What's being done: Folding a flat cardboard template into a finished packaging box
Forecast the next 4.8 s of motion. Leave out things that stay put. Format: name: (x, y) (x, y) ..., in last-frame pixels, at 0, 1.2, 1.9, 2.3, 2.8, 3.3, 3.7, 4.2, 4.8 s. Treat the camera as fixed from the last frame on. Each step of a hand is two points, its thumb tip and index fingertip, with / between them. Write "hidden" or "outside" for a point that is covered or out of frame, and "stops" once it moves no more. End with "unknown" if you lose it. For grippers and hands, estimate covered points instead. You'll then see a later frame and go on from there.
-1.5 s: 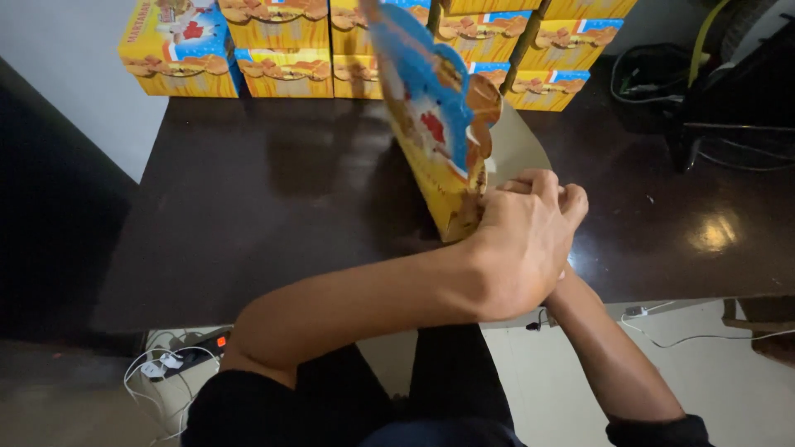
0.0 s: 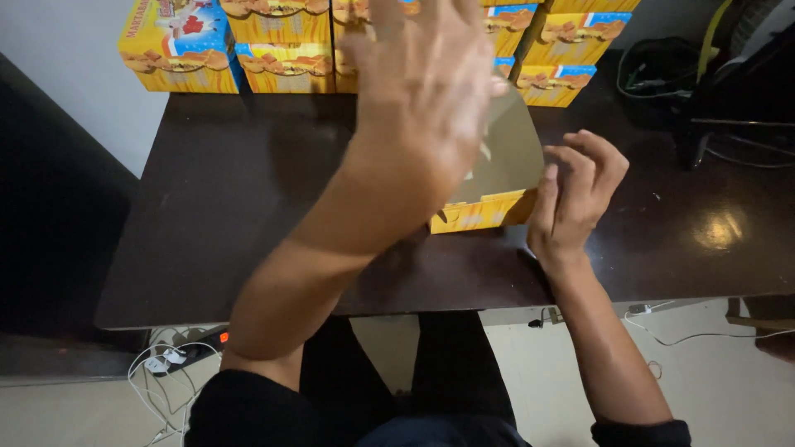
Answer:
yellow and blue martabak box with scalloped lid: (487, 155) (399, 146) (415, 146) (433, 173) (420, 168) (388, 155) (385, 156) (372, 156) (378, 145)
left hand: (501, 87)/(455, 9) (530, 228)/(534, 188) (480, 165)/(491, 190) (471, 126)/(498, 132) (517, 165)/(553, 176) (526, 206)/(539, 213) (509, 218)/(510, 208) (457, 231)/(473, 231) (447, 228)/(426, 231)
right hand: (558, 166)/(552, 153) (558, 155)/(560, 147) (563, 161)/(552, 156) (550, 201)/(574, 155) (545, 192)/(577, 165) (513, 203)/(525, 181) (499, 215)/(502, 195) (495, 217)/(487, 183) (482, 233)/(477, 229)

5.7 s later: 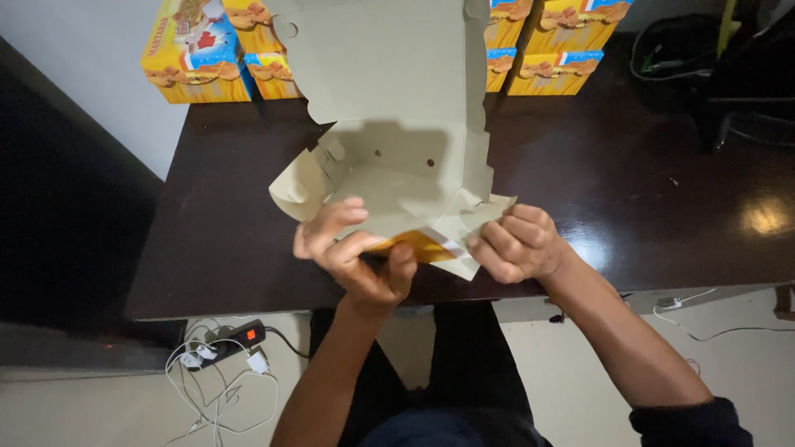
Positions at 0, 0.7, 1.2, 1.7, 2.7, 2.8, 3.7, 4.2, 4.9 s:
yellow and blue martabak box with scalloped lid: (395, 147) (399, 135) (414, 125) (428, 124) (431, 129) (430, 128) (439, 130) (446, 133) (445, 125)
left hand: (413, 253)/(379, 242) (431, 206)/(391, 207) (439, 215)/(400, 215) (451, 208)/(447, 191) (459, 247)/(457, 204) (458, 245)/(456, 201) (454, 244)/(458, 208) (436, 248)/(442, 219) (444, 234)/(435, 211)
right hand: (479, 237)/(474, 245) (482, 225)/(473, 227) (485, 224)/(476, 213) (471, 225)/(468, 215) (463, 227)/(464, 228) (463, 228)/(463, 229) (461, 233)/(464, 235) (467, 245)/(466, 224) (462, 234)/(463, 223)

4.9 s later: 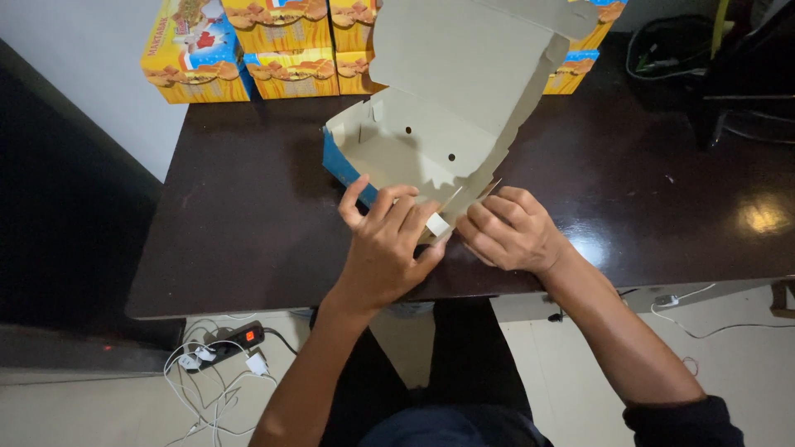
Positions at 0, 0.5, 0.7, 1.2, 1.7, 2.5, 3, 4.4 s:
yellow and blue martabak box with scalloped lid: (445, 124) (444, 126) (447, 126) (446, 128) (451, 147) (453, 153) (450, 147) (453, 143)
left hand: (444, 232)/(435, 209) (444, 230)/(441, 212) (444, 229)/(443, 215) (421, 211)/(423, 211) (378, 214)/(383, 226) (378, 220)/(373, 241) (388, 204)/(383, 215) (423, 213)/(442, 215)
right hand: (461, 232)/(463, 222) (460, 229)/(462, 222) (458, 231)/(460, 219) (476, 222)/(473, 212) (488, 235)/(495, 187) (474, 249)/(480, 212) (489, 244)/(464, 209) (470, 216)/(461, 205)

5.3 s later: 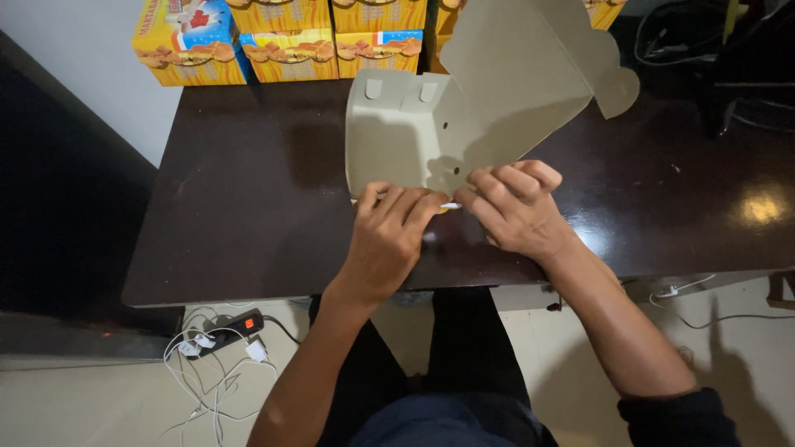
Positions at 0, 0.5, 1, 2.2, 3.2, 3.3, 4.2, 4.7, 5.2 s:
yellow and blue martabak box with scalloped lid: (457, 127) (450, 130) (452, 124) (429, 112) (351, 168) (352, 168) (409, 149) (407, 151) (415, 152)
left hand: (427, 199)/(447, 197) (425, 198)/(440, 194) (427, 198)/(446, 199) (428, 197)/(434, 187) (365, 272)/(384, 246) (361, 262)/(382, 247) (411, 216)/(407, 219) (412, 218)/(421, 209) (449, 198)/(451, 190)
right hand: (475, 203)/(466, 196) (476, 206)/(465, 193) (474, 187)/(466, 174) (445, 212)/(442, 192) (382, 258)/(391, 251) (373, 263)/(389, 256) (427, 242)/(421, 241) (437, 238)/(433, 246) (441, 235)/(437, 242)

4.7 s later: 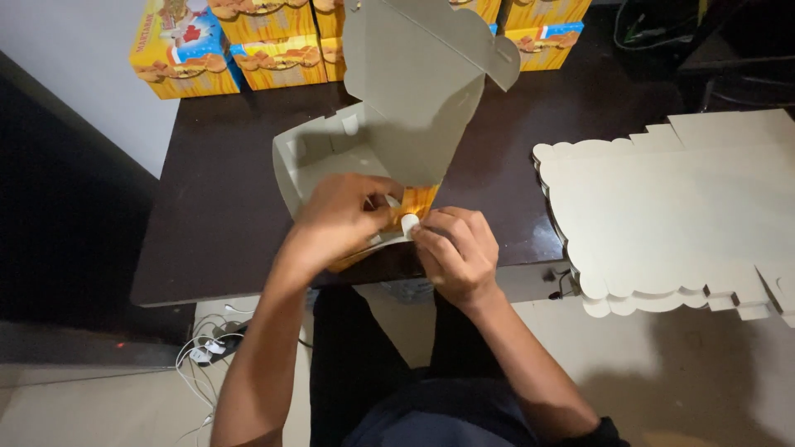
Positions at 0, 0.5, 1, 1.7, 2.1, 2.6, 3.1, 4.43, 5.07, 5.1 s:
yellow and blue martabak box with scalloped lid: (385, 143) (392, 143) (390, 145) (377, 154) (376, 153) (377, 158) stops
left hand: (395, 206)/(404, 198) (427, 184)/(431, 177) (425, 203)/(432, 206) (424, 208)/(428, 206) (430, 212)/(438, 207) (427, 219)/(433, 214) (434, 229)/(435, 224) (415, 237)/(428, 214) (426, 248)/(437, 224) (428, 249)/(437, 226)
right hand: (418, 223)/(414, 231) (421, 220)/(417, 226) (436, 214)/(429, 221) (446, 212)/(440, 218) (442, 215)/(441, 223) (439, 218)/(441, 227) (439, 217)/(442, 227) (437, 237)/(450, 236) stops

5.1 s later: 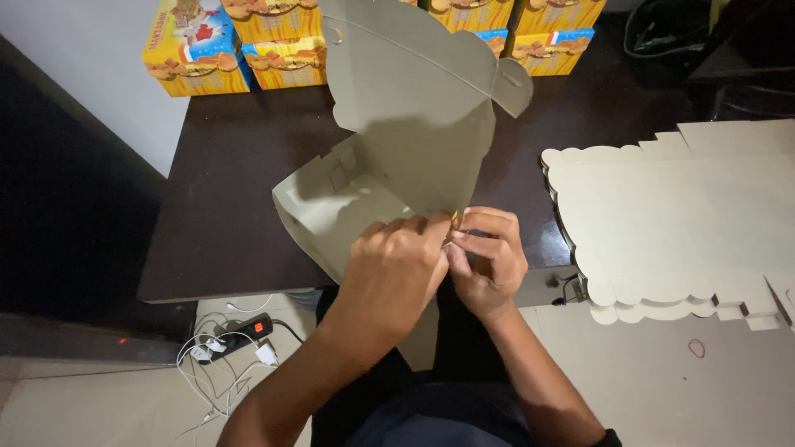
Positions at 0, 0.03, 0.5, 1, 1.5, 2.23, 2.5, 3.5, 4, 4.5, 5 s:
yellow and blue martabak box with scalloped lid: (388, 161) (387, 162) (350, 148) (332, 138) (314, 139) (371, 133) (444, 120) (479, 135) (475, 140) (499, 160) (458, 137)
stack of flat cardboard templates: (691, 223) (691, 223) (691, 223) (694, 220) (689, 219) (635, 227) (571, 215) (499, 219) stops
left hand: (430, 250)/(442, 227) (432, 251)/(441, 228) (385, 222)/(391, 224) (345, 214)/(360, 199) (347, 197)/(345, 199) (397, 209)/(404, 222) (414, 217)/(459, 195) (505, 208)/(473, 209) (643, 130)/(572, 88) (612, 73)/(611, 86) (557, 28)/(556, 39)
right hand: (448, 236)/(454, 236) (447, 238)/(453, 236) (547, 261)/(555, 250) (789, 226)/(786, 255) (773, 219)/(780, 250) (740, 293)/(777, 285) (637, 267)/(677, 286) (638, 113)/(647, 71) (608, 107)/(614, 52) (607, 113)/(620, 71) (573, 23)/outside

